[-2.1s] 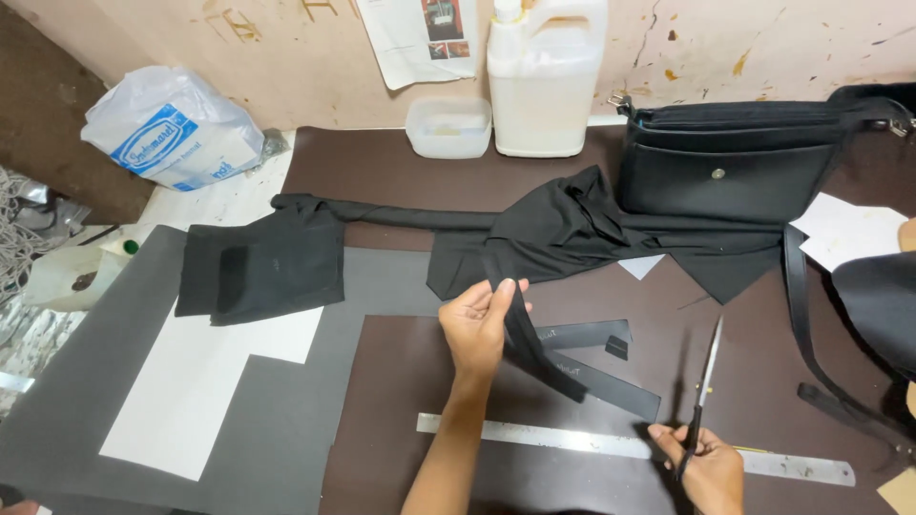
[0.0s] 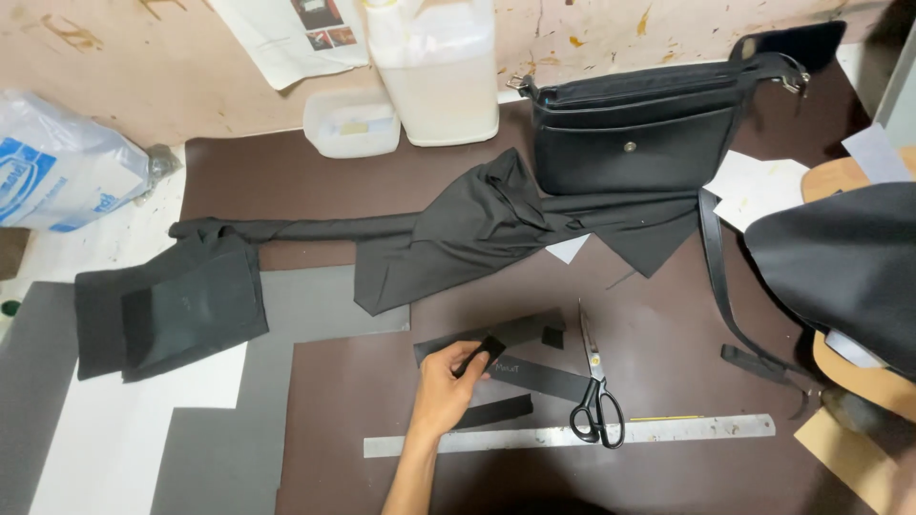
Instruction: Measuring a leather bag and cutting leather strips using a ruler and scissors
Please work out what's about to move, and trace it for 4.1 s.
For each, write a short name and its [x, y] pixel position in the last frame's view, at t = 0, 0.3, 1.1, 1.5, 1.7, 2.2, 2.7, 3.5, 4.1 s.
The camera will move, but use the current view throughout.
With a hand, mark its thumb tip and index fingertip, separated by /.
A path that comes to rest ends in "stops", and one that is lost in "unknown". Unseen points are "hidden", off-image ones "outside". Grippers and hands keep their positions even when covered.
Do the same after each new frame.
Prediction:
long black zipper strip: [469, 386] [483, 385] [479, 396] [477, 398] [475, 402] [474, 399] [401, 373] [402, 397] [417, 391]
green lighter: hidden [635, 370] [568, 355] [564, 359] [562, 358] [557, 366] [609, 369] [592, 372] [552, 381]
left hand: [484, 354]/[493, 349] [515, 347]/[520, 359] [531, 360]/[531, 353] [535, 360]/[538, 361] [533, 368]/[536, 368] [531, 357]/[537, 356] [310, 346]/[306, 347] [494, 392]/[487, 375] [497, 381]/[483, 351]

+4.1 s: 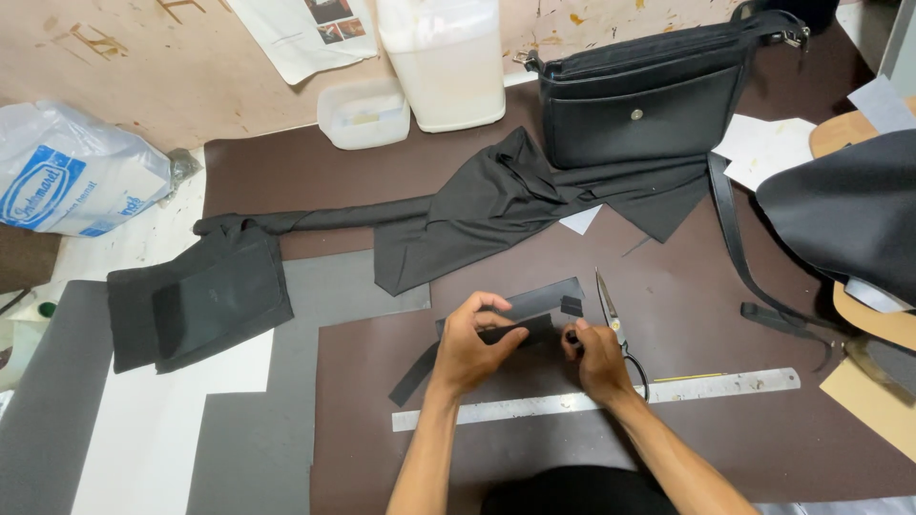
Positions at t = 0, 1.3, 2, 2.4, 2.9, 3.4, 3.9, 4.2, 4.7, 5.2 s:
long black zipper strip: [447, 348] [462, 347] [464, 344] [514, 392] [472, 394] [529, 456] [547, 416] [499, 393] stops
green lighter: [575, 339] [564, 341] [699, 311] stops
small black offcut: [571, 305] [571, 305] [571, 305] [571, 305] [566, 297] [752, 489] stops
left hand: [523, 334]/[508, 307] [528, 337]/[513, 309] [516, 331]/[506, 320] [544, 399]/[537, 387] [462, 414]/[461, 421] [531, 476]/[523, 472] [429, 424]/[439, 413] [417, 412]/[419, 387] [393, 382]/[379, 371] [402, 362]/[388, 352]
right hand: [577, 321]/[571, 360] [571, 329]/[566, 367] [648, 317]/[670, 287] [584, 374]/[583, 348] [578, 311]/[570, 309] [616, 476]/[599, 429] [612, 413]/[606, 405] [585, 427]/[585, 405] [614, 427]/[626, 407] [616, 427]/[620, 414]

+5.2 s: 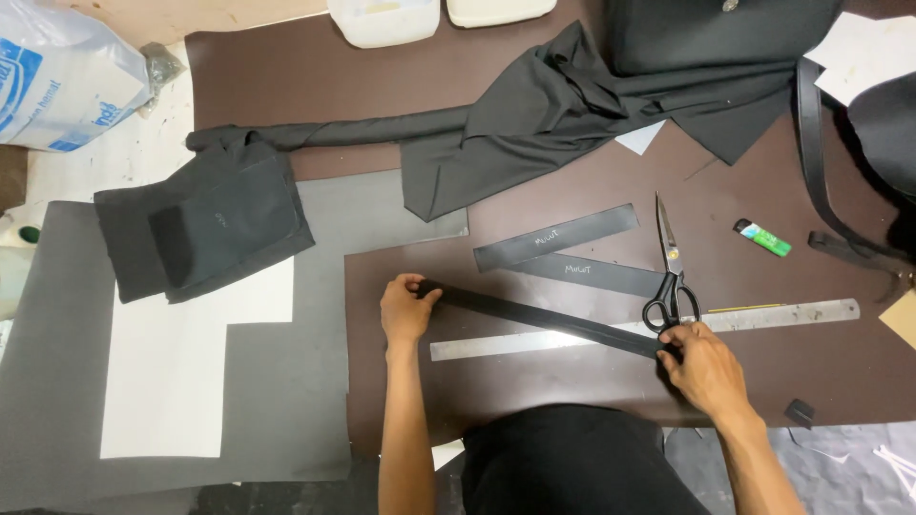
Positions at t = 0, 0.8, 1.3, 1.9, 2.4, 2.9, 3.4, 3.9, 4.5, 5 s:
long black zipper strip: [544, 319] [557, 304] [557, 306] [559, 306] [560, 309] stops
leather strip with grey backing: [554, 237] [554, 237] [554, 237] [554, 237] [554, 237] [554, 237] [551, 236] [509, 271] [512, 285] [533, 287]
left hand: [438, 291]/[422, 280] [421, 300]/[411, 295] [422, 304]/[412, 301] [421, 305]/[407, 304] [423, 310]/[409, 314] [421, 312]/[406, 309] [459, 310]/[451, 302] [483, 272]/[523, 279] [507, 275]/[494, 250] [541, 319]/[517, 262]
right hand: [663, 355]/[666, 343] [694, 314]/[703, 304] [695, 303]/[707, 293] [702, 301]/[710, 290] [700, 304]/[710, 295] [681, 268]/[689, 258] [553, 241]/[539, 227] [548, 287]/[540, 285] [564, 325]/[555, 306] [568, 311]/[560, 298]

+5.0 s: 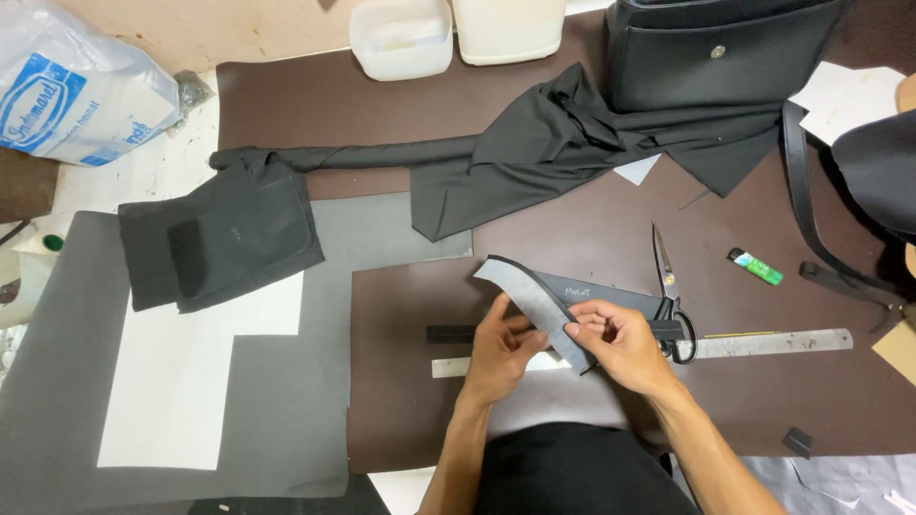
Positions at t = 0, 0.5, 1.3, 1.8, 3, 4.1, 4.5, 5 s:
leather strip with grey backing: [538, 306] [604, 322] [582, 342] [526, 297] [519, 304] [528, 300] stops
stack of black leather and cardboard patterns: [879, 186] [879, 186] [879, 186] [879, 186] outside outside outside outside
left hand: [545, 337]/[523, 281] [483, 429]/[485, 431] [531, 316]/[534, 291] [478, 312]/[461, 303] [456, 331]/[450, 325] [445, 338]/[445, 331] stops
right hand: [571, 330]/[564, 317] [606, 311]/[598, 304] [613, 355]/[592, 338] [688, 275]/[710, 252] outside outside outside outside

